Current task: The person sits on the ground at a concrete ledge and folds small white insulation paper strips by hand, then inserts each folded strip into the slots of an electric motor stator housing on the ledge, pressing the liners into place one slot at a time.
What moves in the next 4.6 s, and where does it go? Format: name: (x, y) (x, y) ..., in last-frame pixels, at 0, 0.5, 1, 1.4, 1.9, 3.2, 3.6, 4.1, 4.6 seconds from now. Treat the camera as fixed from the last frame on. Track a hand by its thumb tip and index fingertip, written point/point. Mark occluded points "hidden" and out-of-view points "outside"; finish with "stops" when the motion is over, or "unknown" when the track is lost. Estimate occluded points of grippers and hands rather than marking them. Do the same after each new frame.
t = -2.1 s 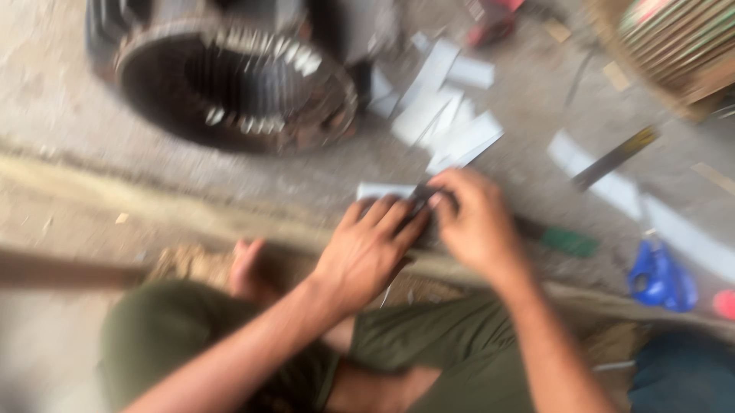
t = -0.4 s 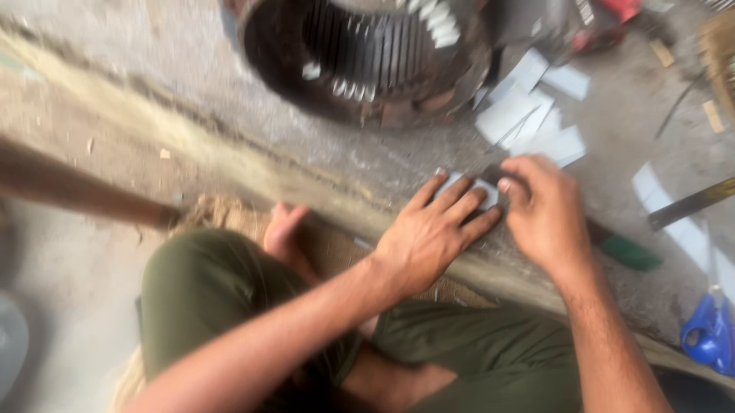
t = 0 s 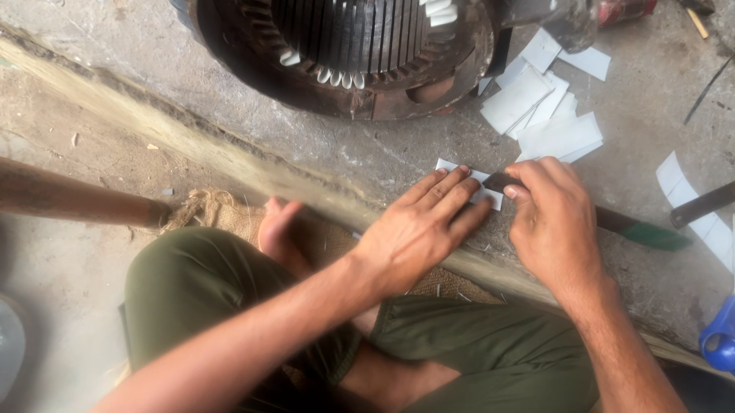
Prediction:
dark metal blade with green tape: (590, 215) (595, 212) (598, 202) (587, 191) stops
white insulation paper strip: (471, 182) (475, 180) (474, 182) (479, 228) (399, 306) (342, 240) (342, 136) (311, 103) (310, 104)
left hand: (432, 240)/(490, 196) (424, 234)/(476, 191) (435, 234)/(481, 195) (444, 245)/(477, 220) (386, 287)/(391, 261) (314, 194)/(319, 193) (306, 143)/(320, 125) (300, 153)/(306, 83) (306, 145)/(306, 78)
right hand: (521, 192)/(511, 175) (526, 211)/(509, 192) (521, 181)/(516, 165) (526, 172)/(534, 149) (415, 265)/(413, 269) (351, 237)/(340, 200) (344, 164)/(349, 122) (314, 116)/(322, 78) (315, 117)/(321, 80)

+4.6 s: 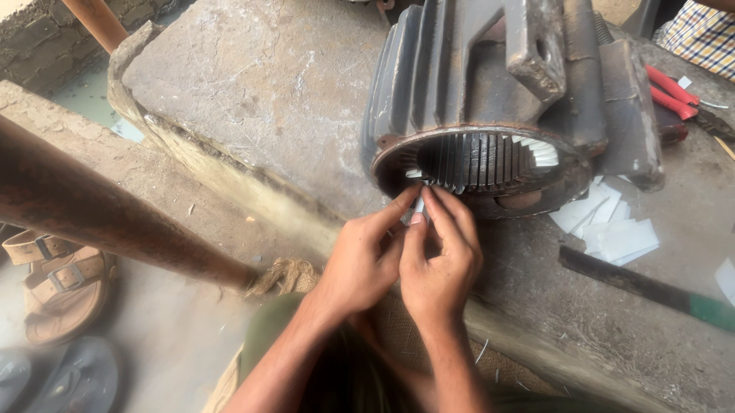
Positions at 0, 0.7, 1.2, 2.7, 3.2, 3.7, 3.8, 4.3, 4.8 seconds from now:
white insulation paper strip: (419, 204) (428, 197) (426, 193) (424, 184) stops
left hand: (409, 234)/(413, 183) (412, 239)/(420, 177) (409, 237)/(413, 183) (395, 232)/(396, 212) (395, 231)/(393, 206) (374, 219)/(373, 191) (364, 214)/(360, 185) (373, 213)/(347, 170) (407, 193)/(330, 118)
right hand: (419, 213)/(427, 186) (427, 208)/(467, 170) (427, 200)/(484, 162) (424, 189)/(423, 212) (423, 187)/(424, 209) (393, 234)/(420, 193) (390, 236)/(418, 193) (396, 234)/(416, 188) (449, 255)/(448, 231)

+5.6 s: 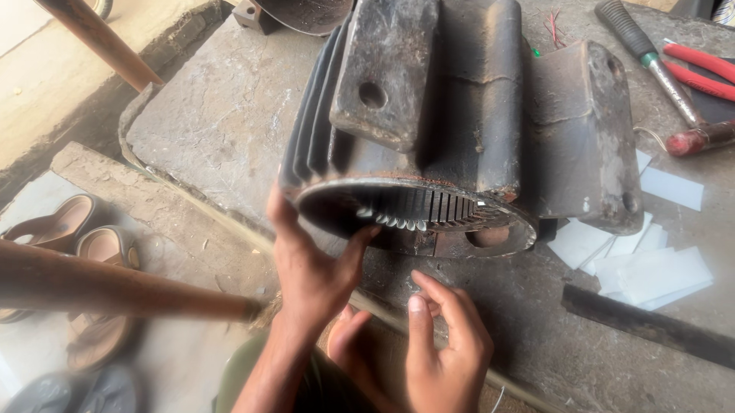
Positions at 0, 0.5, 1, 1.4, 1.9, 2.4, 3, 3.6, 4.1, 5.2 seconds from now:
white insulation paper strip: hidden hidden (650, 274) (650, 274) (680, 270) outside outside outside outside outside
left hand: (373, 226)/(285, 172) (370, 230)/(273, 179) (408, 381)/(377, 351) outside/(380, 404) outside outside outside outside outside outside
right hand: (417, 300)/(416, 274) (435, 307)/(435, 281) (635, 257)/(710, 212) (635, 284)/(700, 229) (726, 270)/outside outside outside outside outside outside

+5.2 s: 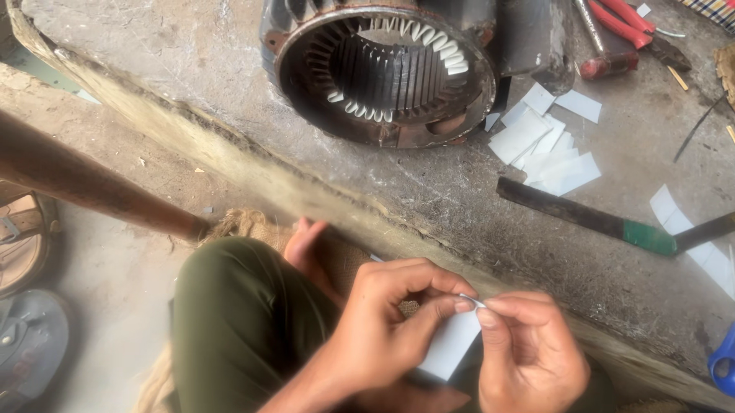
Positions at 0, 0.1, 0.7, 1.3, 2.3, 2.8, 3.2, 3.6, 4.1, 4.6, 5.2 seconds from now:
white insulation paper strip: (451, 341) (451, 340) (454, 334) (437, 312) (418, 286) (442, 299) (430, 304) (418, 309) (404, 314) (412, 329) (442, 352)
left hand: (460, 304)/(468, 294) (457, 303)/(465, 293) (463, 300)/(467, 294) (440, 284)/(434, 273) (410, 277)/(407, 271) (372, 262)/(369, 256) (369, 254)/(367, 248) (372, 272)/(371, 265) (397, 316)/(402, 301) (412, 323)/(414, 309) (447, 328)/(462, 313)
right hand: (484, 310)/(493, 303) (484, 309)/(492, 302) (485, 304)/(492, 298) (450, 277)/(457, 276) (425, 282)/(431, 276) (451, 297)/(455, 290) (392, 310)/(393, 297) (410, 318)/(409, 307) (417, 328)/(414, 318) (428, 331)/(430, 313) (469, 331)/(479, 320)

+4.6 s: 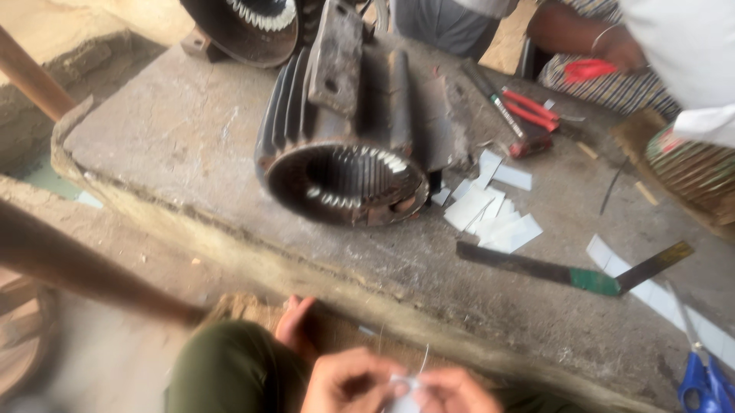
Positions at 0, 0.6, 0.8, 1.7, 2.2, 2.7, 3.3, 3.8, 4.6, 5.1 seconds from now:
white insulation paper strip: (403, 396) (423, 406) (425, 412) (439, 403) (438, 401) (459, 412) (463, 392) (461, 384) (458, 371) (451, 361)
left hand: (400, 388)/(400, 373) (421, 378)/(431, 361) (425, 381)/(434, 365) (438, 373)/(447, 356) (442, 368)/(448, 357) (466, 388)/(470, 369) (455, 376)/(464, 358) (447, 363)/(450, 351) (439, 362)/(448, 352) (449, 369)/(451, 351)
right hand: (421, 399)/(420, 379) (449, 386)/(455, 372) (454, 386)/(459, 375) (457, 383)/(460, 367) (459, 376)/(462, 370) (485, 385)/(491, 380) (487, 381)/(491, 369) unknown

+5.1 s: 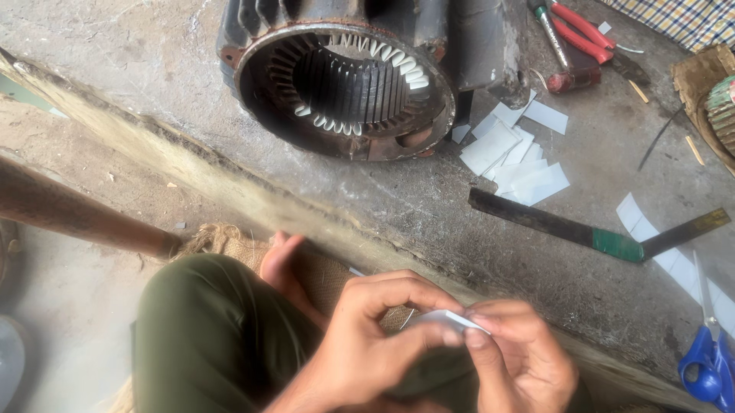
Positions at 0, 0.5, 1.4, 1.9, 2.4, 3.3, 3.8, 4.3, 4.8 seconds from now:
dark metal blade with green tape: (556, 225) (556, 225) (564, 240) (547, 237) (553, 228) (548, 245) (588, 264) (592, 263) (581, 233)
white insulation paper strip: (450, 322) (440, 307) (429, 199) (429, 201) (430, 202) (428, 200) (436, 209) (449, 213) (445, 207)
left hand: (448, 334)/(453, 315) (434, 292)/(441, 284) (438, 249)/(449, 231) (453, 291)/(456, 223) (457, 284)/(457, 220) (454, 290)/(447, 222) (434, 258)/(448, 245) (427, 260)/(465, 223) (441, 275)/(470, 227)
right hand: (469, 328)/(477, 323) (482, 274)/(472, 267) (475, 214)/(476, 202) (469, 219)/(469, 209) (470, 189)/(474, 177) (470, 236)/(462, 223) (496, 252)/(498, 243) (496, 250)/(497, 241) (494, 209)/(495, 200)

